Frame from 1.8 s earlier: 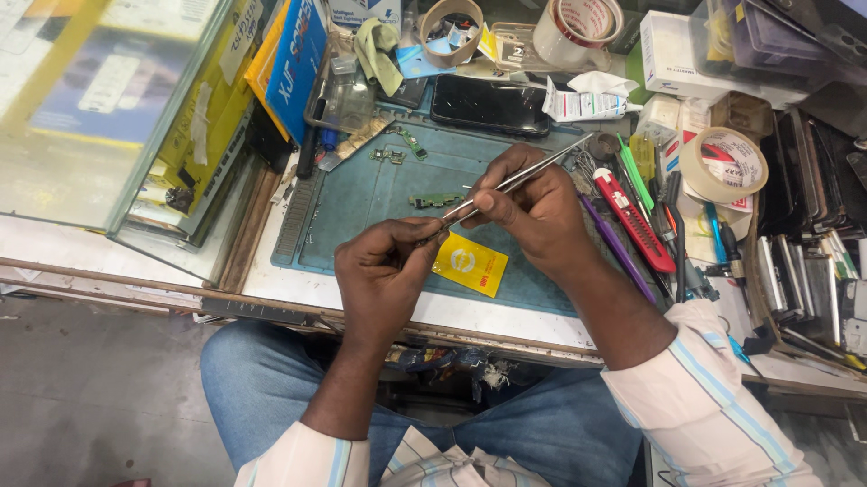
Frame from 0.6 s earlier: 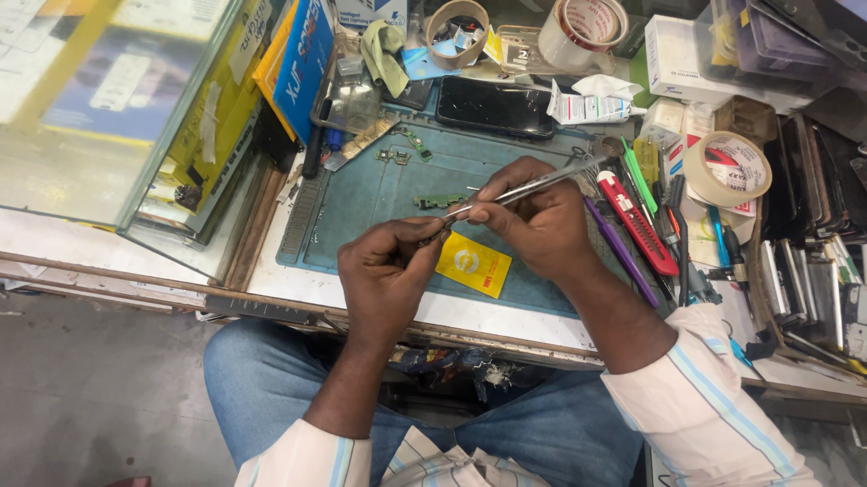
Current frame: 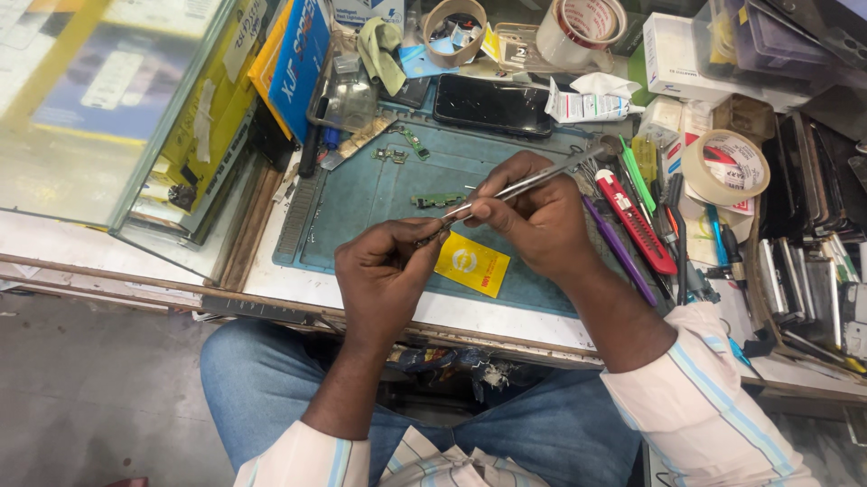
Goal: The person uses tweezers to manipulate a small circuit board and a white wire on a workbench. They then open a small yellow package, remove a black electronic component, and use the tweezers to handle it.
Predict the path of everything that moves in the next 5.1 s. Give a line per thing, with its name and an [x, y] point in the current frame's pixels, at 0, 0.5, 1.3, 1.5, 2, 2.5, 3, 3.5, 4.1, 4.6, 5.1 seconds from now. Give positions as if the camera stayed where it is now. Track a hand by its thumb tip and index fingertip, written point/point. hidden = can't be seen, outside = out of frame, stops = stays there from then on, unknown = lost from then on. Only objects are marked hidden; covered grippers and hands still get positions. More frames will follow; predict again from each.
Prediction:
metal tweezers: [522, 185] [523, 182] [518, 185] [522, 179] [527, 188] [515, 207] [520, 177] [517, 198] [519, 187] stops
right hand: [481, 206]/[491, 193] [496, 199]/[497, 189] [475, 206]/[484, 194] [493, 195]/[497, 187] [477, 211]/[489, 195] [461, 223]/[472, 211] [489, 192]/[494, 183] [467, 215]/[481, 200] [475, 210]/[484, 196] [490, 201]/[493, 190] [482, 203]/[490, 190]

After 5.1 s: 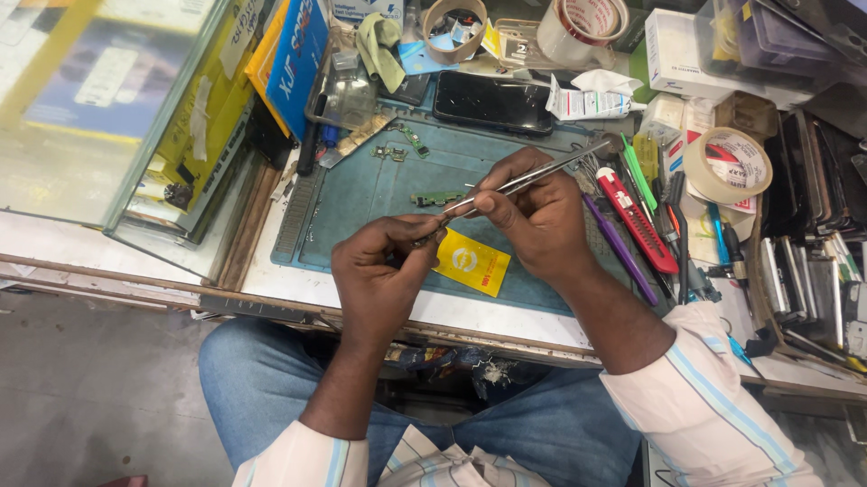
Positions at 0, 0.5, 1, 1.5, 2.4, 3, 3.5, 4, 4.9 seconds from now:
metal tweezers: [524, 180] [527, 180] [513, 202] [517, 175] [513, 236] [543, 180] [536, 186] [536, 195] [514, 179]
right hand: [483, 200]/[490, 186] [487, 200]/[491, 187] [462, 220]/[472, 206] [491, 194]/[490, 185] [451, 230]/[466, 219] [498, 185]/[517, 170] [480, 204]/[487, 191] [475, 211]/[483, 199] [478, 194]/[476, 192]

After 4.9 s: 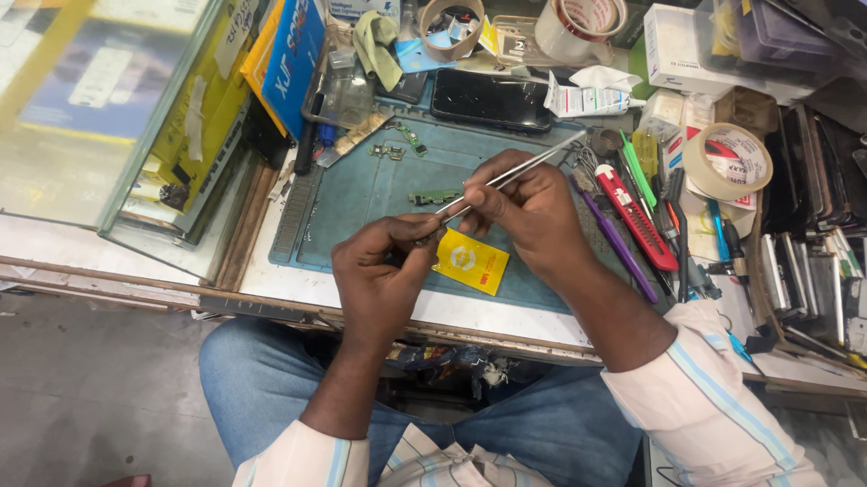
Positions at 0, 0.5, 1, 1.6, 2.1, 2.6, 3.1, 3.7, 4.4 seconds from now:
metal tweezers: [511, 176] [525, 181] [524, 209] [527, 171] [530, 184] [528, 187] [516, 177] [509, 175] [503, 176]
small dark circuit board: [427, 235] [425, 236] [426, 232] [428, 236] [425, 235] [424, 235] [426, 238] [422, 225] [422, 218]
left hand: [432, 237]/[434, 226] [429, 238]/[431, 226] [428, 234]/[431, 220] [431, 238]/[432, 231] [429, 238]/[430, 227] [431, 238]/[431, 227] [434, 240]/[435, 228] [430, 232]/[430, 212] [428, 227]/[422, 202]
right hand: [475, 191]/[472, 190] [483, 202]/[485, 190] [461, 226]/[473, 210] [500, 187]/[497, 181] [482, 205]/[485, 194] [478, 208]/[484, 196] [475, 203]/[477, 195] [460, 214]/[457, 210] [453, 217]/[453, 210]

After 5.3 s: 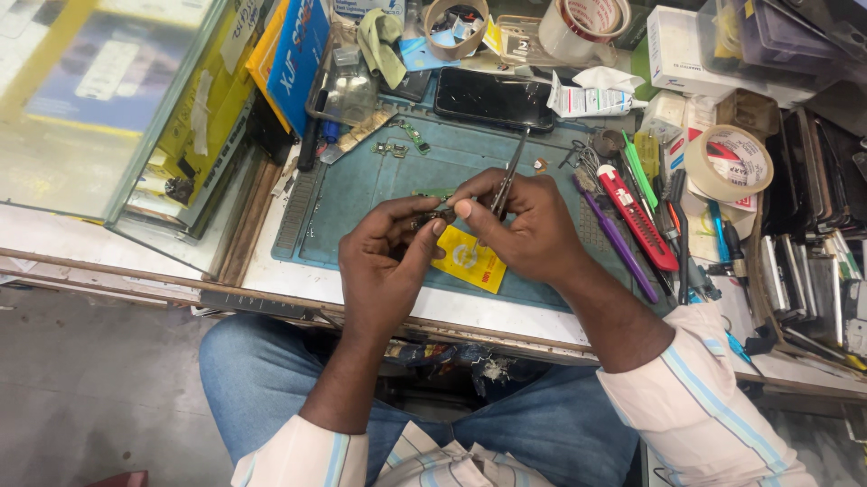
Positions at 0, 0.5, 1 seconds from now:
metal tweezers: [509, 176] [506, 180] [503, 196]

